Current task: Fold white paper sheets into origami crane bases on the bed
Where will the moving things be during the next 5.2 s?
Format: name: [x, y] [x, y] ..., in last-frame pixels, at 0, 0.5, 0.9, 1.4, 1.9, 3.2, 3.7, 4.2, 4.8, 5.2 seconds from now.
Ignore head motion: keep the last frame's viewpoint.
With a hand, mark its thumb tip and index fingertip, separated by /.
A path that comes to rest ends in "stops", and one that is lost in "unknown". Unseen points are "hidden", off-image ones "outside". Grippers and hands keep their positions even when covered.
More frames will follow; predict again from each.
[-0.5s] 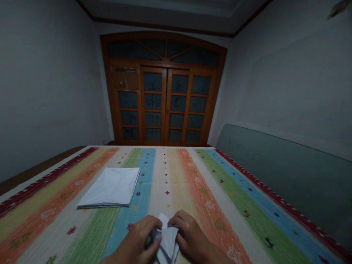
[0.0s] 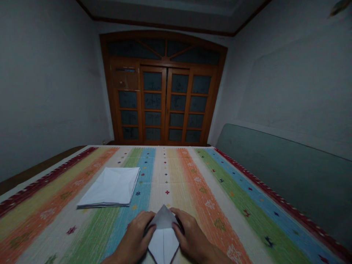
white origami paper: [164, 236] [163, 236] [165, 235] [165, 231] [163, 230] [158, 236] [155, 234] [153, 233] [154, 239] [159, 243]
left hand: [154, 225]/[159, 223] [149, 233]/[159, 211] [158, 226]/[161, 209] [158, 230]/[160, 209] [158, 228]/[159, 205] [156, 222]/[156, 229] [156, 215]/[156, 216] [154, 216]/[153, 216] [156, 227]/[155, 229] [159, 230]/[163, 235]
right hand: [175, 226]/[167, 212] [175, 228]/[168, 212] [173, 224]/[169, 208] [172, 221]/[173, 203] [173, 230]/[170, 208] [171, 242]/[157, 231] [168, 242]/[155, 237] [165, 252]/[155, 239] [168, 249]/[157, 249] [168, 234]/[163, 232]

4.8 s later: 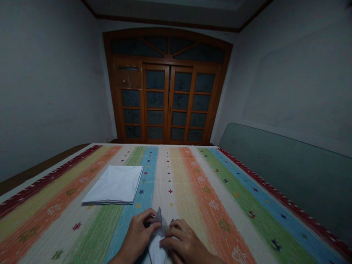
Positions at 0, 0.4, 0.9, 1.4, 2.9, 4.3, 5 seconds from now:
white origami paper: [157, 238] [162, 241] [164, 244] [163, 244] [167, 234] [168, 231] [165, 213]
left hand: [160, 225]/[158, 228] [162, 229]/[166, 234] [165, 228]/[169, 232] [166, 225]/[168, 232] [155, 238]/[164, 238] [154, 259]/[168, 257] [153, 233]/[166, 221]
right hand: [170, 247]/[160, 247] [171, 233]/[166, 230] [170, 230]/[170, 234] [171, 236]/[168, 234] [176, 241]/[169, 237] outside [180, 227]/[172, 227]

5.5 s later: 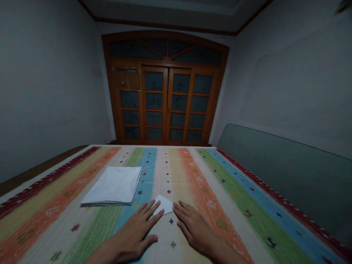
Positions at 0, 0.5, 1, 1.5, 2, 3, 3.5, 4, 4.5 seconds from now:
white origami paper: [164, 205] [163, 204] [163, 204] [159, 206] [160, 205] [161, 208] [160, 208] [161, 215] [160, 214]
left hand: [158, 241]/[166, 212] [154, 221]/[159, 199] [154, 221]/[159, 199] [154, 222]/[161, 200] [157, 216]/[163, 209] [154, 206]/[158, 207] [152, 209]/[159, 209] [153, 207]/[157, 190] [155, 206]/[156, 204]
right hand: [178, 225]/[171, 209] [174, 225]/[173, 203] [172, 223]/[172, 199] [156, 225]/[159, 199] [161, 220]/[162, 198] [165, 220]/[166, 211] [164, 224]/[161, 204] [171, 209]/[166, 200] [170, 209]/[167, 203]

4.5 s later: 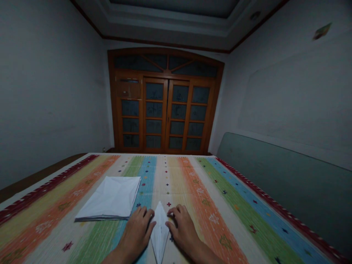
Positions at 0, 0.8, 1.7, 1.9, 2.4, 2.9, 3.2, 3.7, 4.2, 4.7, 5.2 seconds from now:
left hand: [154, 221]/[155, 218] [155, 218]/[151, 221] [149, 225]/[155, 228] [145, 230]/[155, 234] [152, 224]/[156, 209] [151, 224]/[154, 218] [150, 224]/[155, 226] [147, 230]/[159, 229] [146, 238]/[164, 223] [154, 244]/[165, 224] [151, 237]/[163, 228]
right hand: [170, 224]/[167, 217] [166, 225]/[163, 211] [173, 222]/[164, 223] [174, 229]/[164, 230] [169, 224]/[165, 210] [170, 225]/[167, 218] [171, 224]/[165, 224] [172, 231]/[163, 229] [170, 235]/[161, 228] [167, 234]/[159, 228] [164, 240]/[160, 229]

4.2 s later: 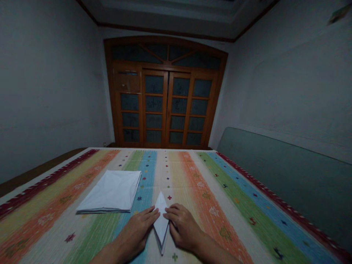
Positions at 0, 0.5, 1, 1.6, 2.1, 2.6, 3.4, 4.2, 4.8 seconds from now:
left hand: [147, 229]/[164, 215] [155, 235]/[165, 216] [152, 228]/[164, 220] [154, 228]/[160, 232] [150, 233]/[158, 227] [153, 227]/[159, 225] [153, 230]/[158, 231] [150, 222]/[156, 225] [147, 224]/[154, 222]
right hand: [170, 226]/[161, 220] [168, 225]/[160, 220] [165, 231]/[161, 221] [168, 222]/[162, 224] [163, 243]/[161, 224] [167, 225]/[162, 226] [167, 235]/[162, 230] [163, 222]/[162, 225] [165, 222]/[164, 223]

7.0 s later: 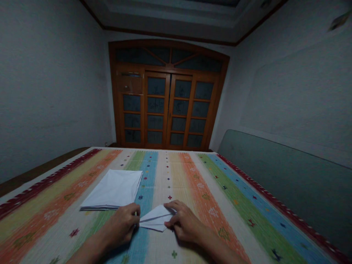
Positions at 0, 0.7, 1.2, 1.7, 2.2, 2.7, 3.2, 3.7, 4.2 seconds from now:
white origami paper: [157, 218] [158, 231] stops
left hand: [133, 224]/[138, 231] [151, 226]/[155, 221] [150, 224]/[156, 224] [152, 231]/[157, 221] [151, 230]/[155, 226] [152, 226]/[155, 225] [148, 226]/[152, 231] [149, 231]/[154, 232] [151, 232]/[155, 235]
right hand: [172, 227]/[165, 228] [167, 229]/[164, 226] [166, 229]/[159, 221] [168, 229]/[159, 219] [166, 230]/[158, 220] [163, 227]/[158, 221] [167, 225]/[159, 227] [167, 235]/[158, 229] [163, 236]/[159, 237]

